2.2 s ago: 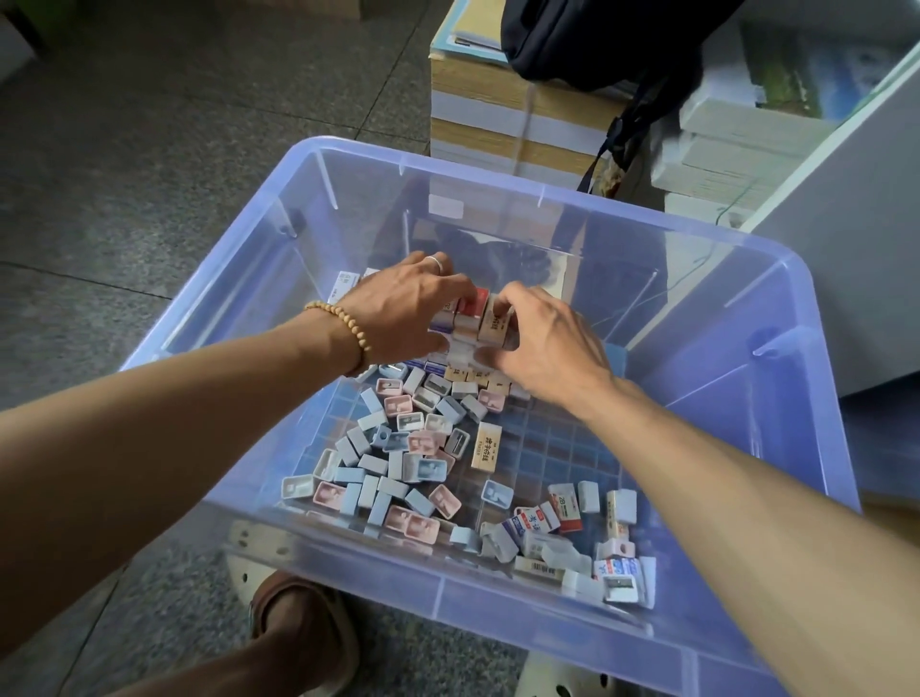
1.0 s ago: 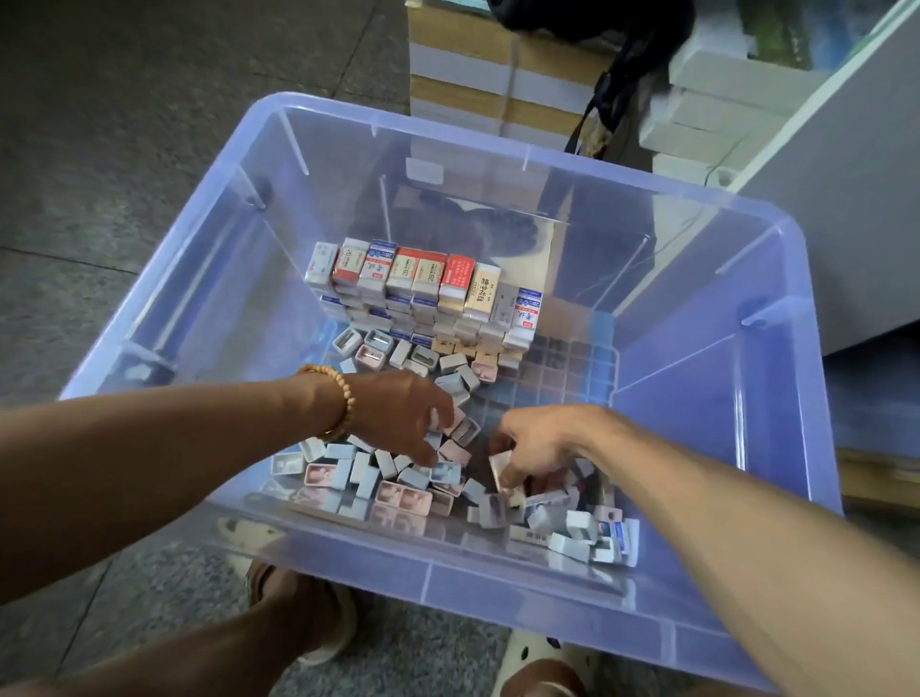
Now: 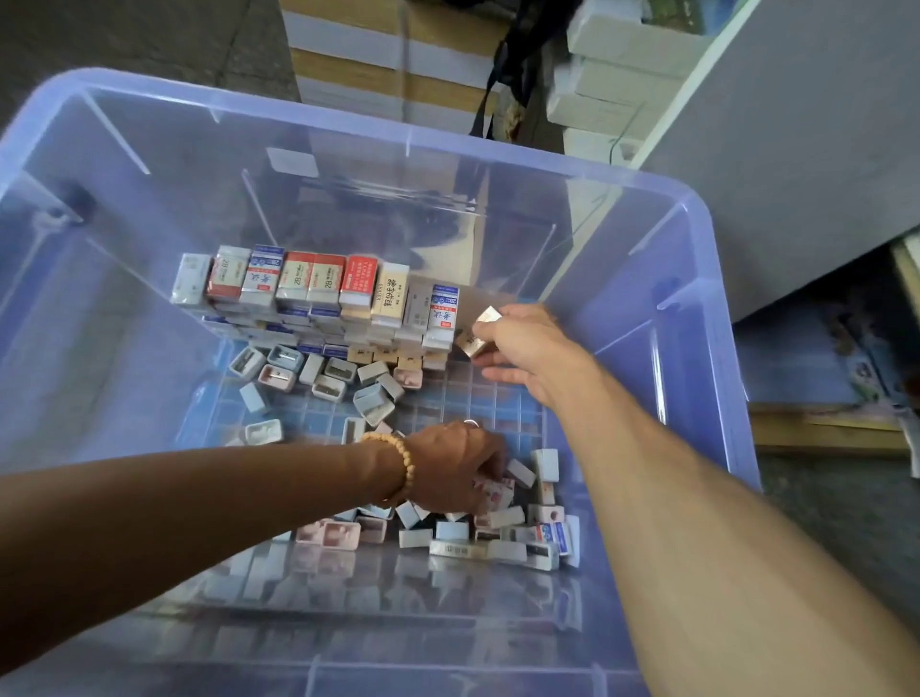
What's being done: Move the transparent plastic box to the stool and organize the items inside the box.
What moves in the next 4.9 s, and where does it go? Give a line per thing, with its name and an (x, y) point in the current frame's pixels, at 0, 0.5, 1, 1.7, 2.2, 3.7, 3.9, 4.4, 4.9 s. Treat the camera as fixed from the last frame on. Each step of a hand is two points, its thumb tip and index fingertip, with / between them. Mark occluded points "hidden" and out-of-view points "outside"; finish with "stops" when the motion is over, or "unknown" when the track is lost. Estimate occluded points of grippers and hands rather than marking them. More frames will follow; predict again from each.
beige-sleeved eraser: (479, 332) (477, 333) (477, 338) (493, 323) (471, 304) (370, 284) (412, 244) (448, 310) (445, 309)
red and cream eraser: (494, 493) (461, 509) (464, 516) (461, 523) (461, 456) (305, 268) (279, 265) (283, 292) (276, 295)
left hand: (495, 496)/(502, 466) (456, 532)/(452, 498) (455, 555)/(461, 546) (455, 553)/(469, 545) (473, 491)/(468, 486) (354, 255)/(394, 272) (321, 275)/(350, 290) (322, 309)/(329, 311) (325, 311)/(328, 311)
right hand: (474, 331)/(473, 327) (473, 333)/(471, 328) (480, 338)/(469, 338) (485, 314)/(486, 295) (459, 294)/(478, 291) (364, 276)/(367, 271) (412, 244)/(415, 236) (454, 306)/(459, 299) (448, 285)/(456, 303)

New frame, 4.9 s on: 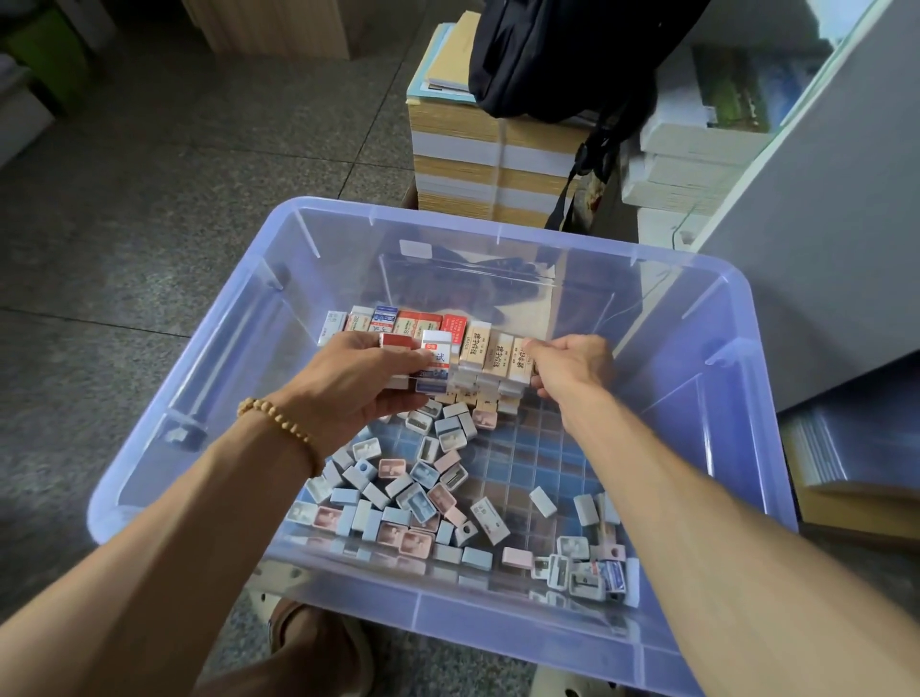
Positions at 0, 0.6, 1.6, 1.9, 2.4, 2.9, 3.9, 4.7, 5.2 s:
red and cream eraser: (398, 343) (455, 350) (501, 343) (500, 341) (499, 349) stops
blue and white eraser: (434, 354) (526, 338) (521, 349) stops
bunch of blue and white erasers: (609, 576) (609, 576) (609, 576) (609, 576) (609, 576) hidden hidden (541, 435) (546, 426)
beige-sleeved eraser: hidden hidden hidden hidden hidden hidden (511, 540) (458, 495) (476, 507)
left hand: (431, 357)/(432, 357) (462, 327)/(479, 343) (501, 366)/(498, 346) (495, 366)/(495, 343) (502, 406)/(502, 390) (421, 426)/(433, 429) (419, 419)/(425, 427) (475, 450)/(482, 426) (470, 527)/(509, 494)
right hand: (525, 341)/(532, 356) (520, 337)/(515, 343) (518, 350)/(526, 350) (518, 349)/(527, 348) (542, 389)/(549, 397) (606, 599)/(602, 538) (538, 580)/(535, 563) (528, 434)/(521, 427) (537, 423)/(526, 413)

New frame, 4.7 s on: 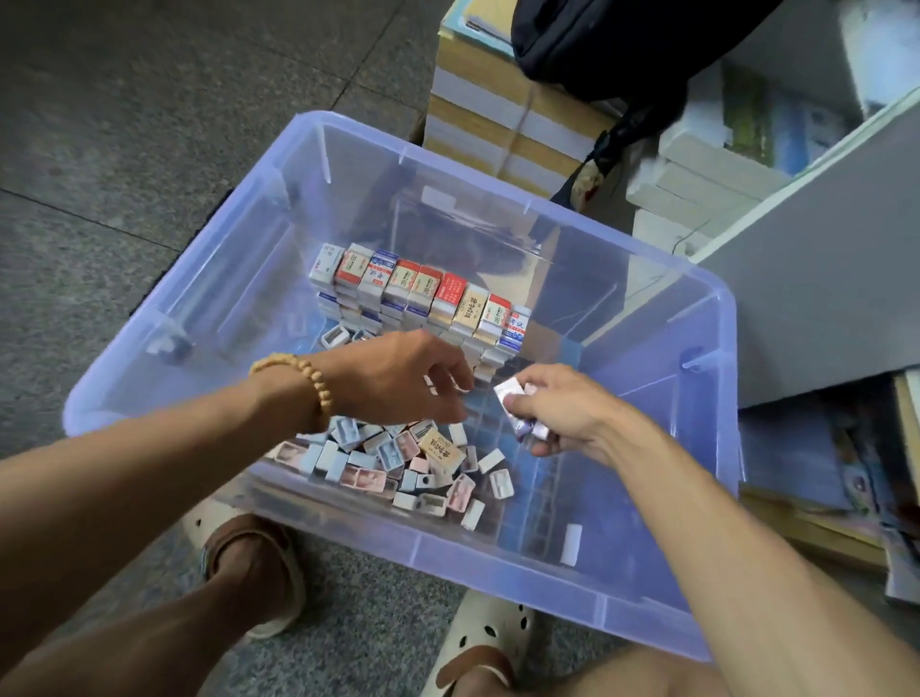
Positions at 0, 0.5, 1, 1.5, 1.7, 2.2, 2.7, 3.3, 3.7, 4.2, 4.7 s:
bunch of blue and white erasers: (520, 407) (528, 399) (530, 404) (528, 405) (513, 407) (441, 416) (419, 299) (442, 267) (447, 273) (491, 301) (481, 286)
beige-sleeved eraser: (441, 450) (443, 462) (454, 477) (432, 492) (441, 442) (346, 349) (304, 332) (309, 320) (330, 304) (399, 258) (410, 273)
left hand: (466, 411)/(473, 389) (434, 480)/(473, 455) (457, 491)/(466, 457) (419, 503)/(444, 483) (434, 468)/(445, 455) (373, 373)/(351, 370) (330, 343)/(316, 343) (337, 334)/(313, 336) (354, 335)/(339, 325) (408, 286)/(395, 274) (400, 240)/(385, 274)
right hand: (506, 403)/(502, 396) (516, 394)/(508, 383) (517, 397)/(512, 386) (514, 398)/(504, 383) (497, 396)/(490, 387) (429, 412)/(419, 398) (413, 292)/(417, 279) (448, 257)/(455, 258) (454, 269)/(457, 268) (493, 298)/(499, 303) (479, 280)/(483, 273)

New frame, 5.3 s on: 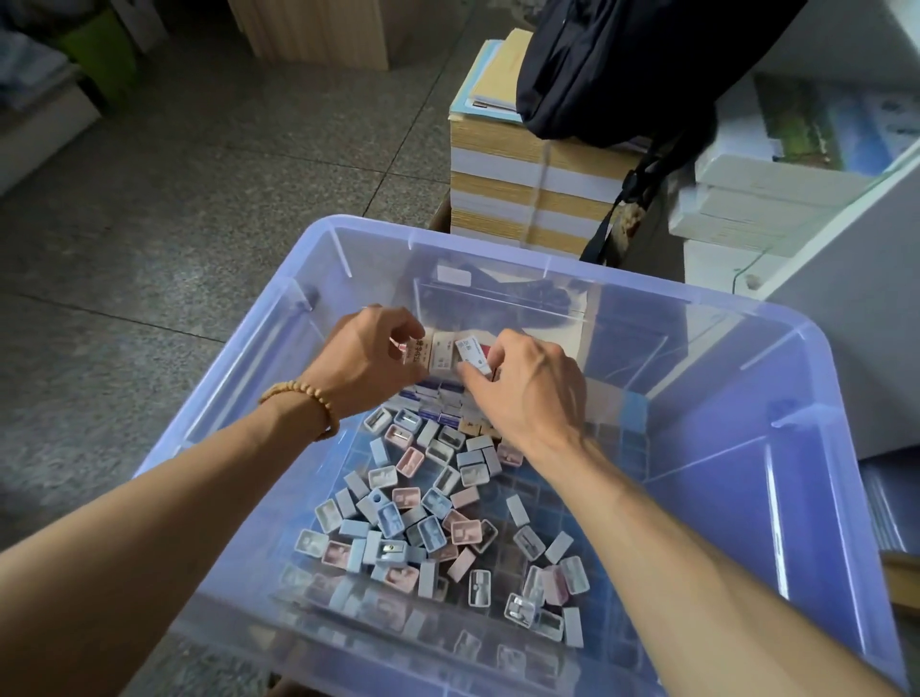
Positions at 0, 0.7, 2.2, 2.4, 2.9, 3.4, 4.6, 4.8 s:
bunch of blue and white erasers: (477, 356) (507, 374) stops
beige-sleeved eraser: (417, 352) (435, 359) stops
left hand: (419, 368)/(418, 339) (449, 378)/(451, 338) (316, 495)/(328, 470) (309, 493)/(329, 460) (332, 480)/(336, 457) (344, 484)/(351, 462) (425, 517)/(448, 474) (432, 506)/(451, 473)
right hand: (461, 352)/(487, 360) (497, 388)/(511, 373) (379, 560)/(358, 523) (408, 531)/(392, 524) (377, 539)/(351, 496) (434, 495)/(432, 452) (478, 509)/(445, 471) (481, 496)/(471, 482)

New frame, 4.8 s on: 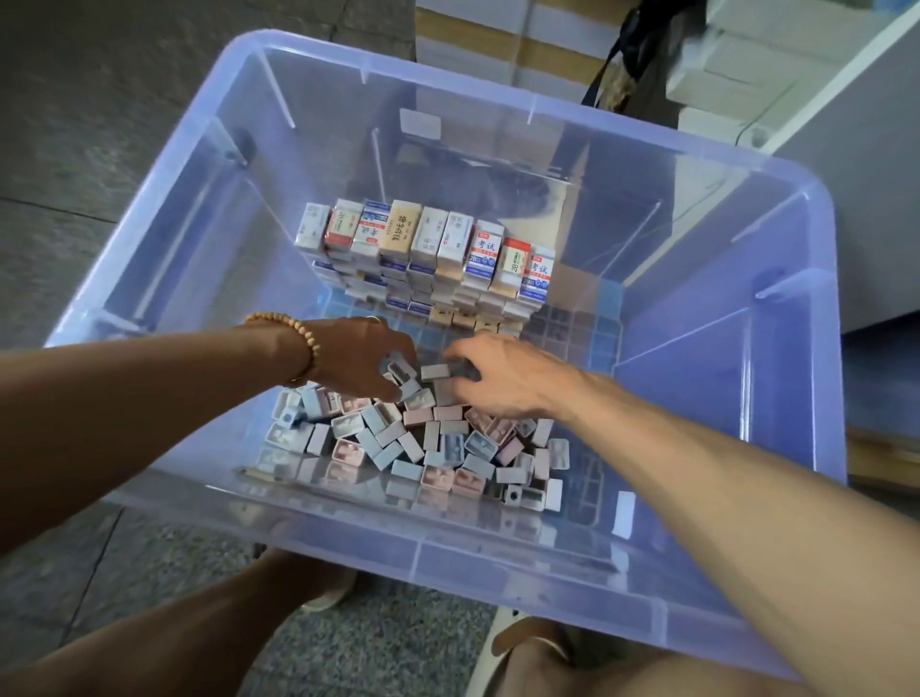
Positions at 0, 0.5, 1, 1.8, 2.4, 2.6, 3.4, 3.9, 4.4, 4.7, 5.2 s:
transparent purple plastic box: (482, 345) (482, 345) (482, 345) (482, 345) (464, 331) (474, 319) outside hidden hidden outside outside
left hand: (405, 390)/(423, 360) (428, 337)/(442, 322) (470, 368)/(477, 341) (372, 598)/(357, 553) (477, 514)/(408, 536) (475, 533)/(400, 558) unknown
right hand: (454, 380)/(444, 368) (470, 270)/(456, 263) (527, 118)/(494, 108) (481, 4)/(453, 19) (437, 104)/(460, 131) (429, 95)/(454, 123) unknown

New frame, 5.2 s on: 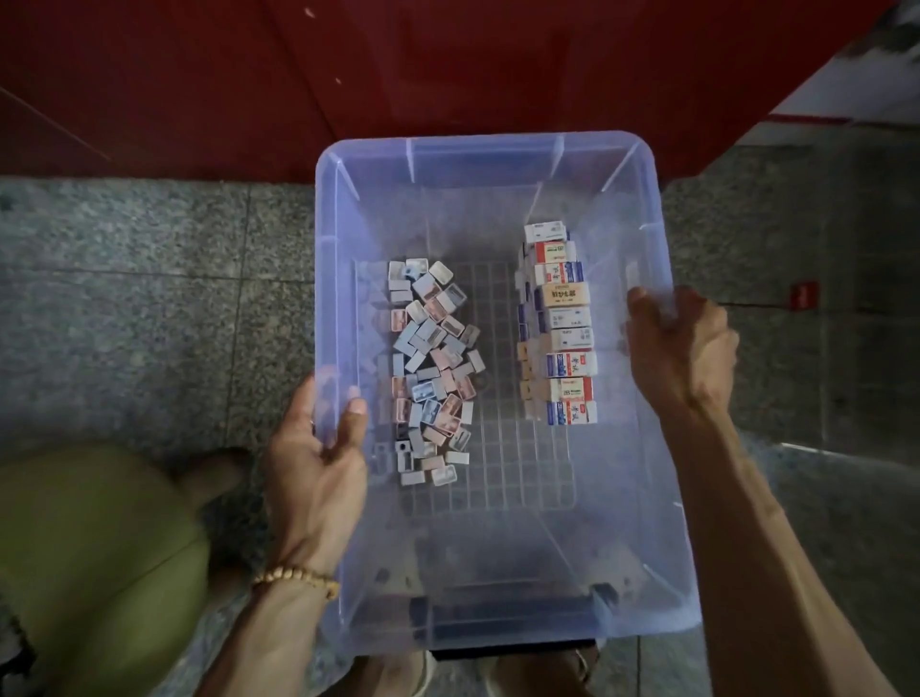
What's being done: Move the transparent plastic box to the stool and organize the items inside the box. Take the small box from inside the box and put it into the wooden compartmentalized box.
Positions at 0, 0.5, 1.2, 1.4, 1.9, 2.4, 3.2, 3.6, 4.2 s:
transparent purple plastic box: (500, 388) (507, 361) (508, 353) stops
handful of pastel pencil sharpeners: hidden (450, 381) (450, 381) (450, 381) (450, 381) (441, 351) (447, 335) (452, 332) (507, 315)
left hand: (361, 390)/(339, 355) (379, 365)/(360, 340) (485, 371)/(508, 341) (488, 284)/(525, 247) (425, 263)/(440, 274) (433, 275)/(445, 266) (442, 280)/(450, 270) (440, 279)/(449, 268) (456, 232)/(482, 221)
right hand: (639, 281)/(644, 300) (643, 270)/(653, 284) (660, 251)/(659, 246) (647, 215)/(632, 227) (481, 322)/(500, 332) (415, 342)/(466, 319) (429, 335)/(455, 327) (445, 316)/(449, 313) (533, 288)/(540, 269)

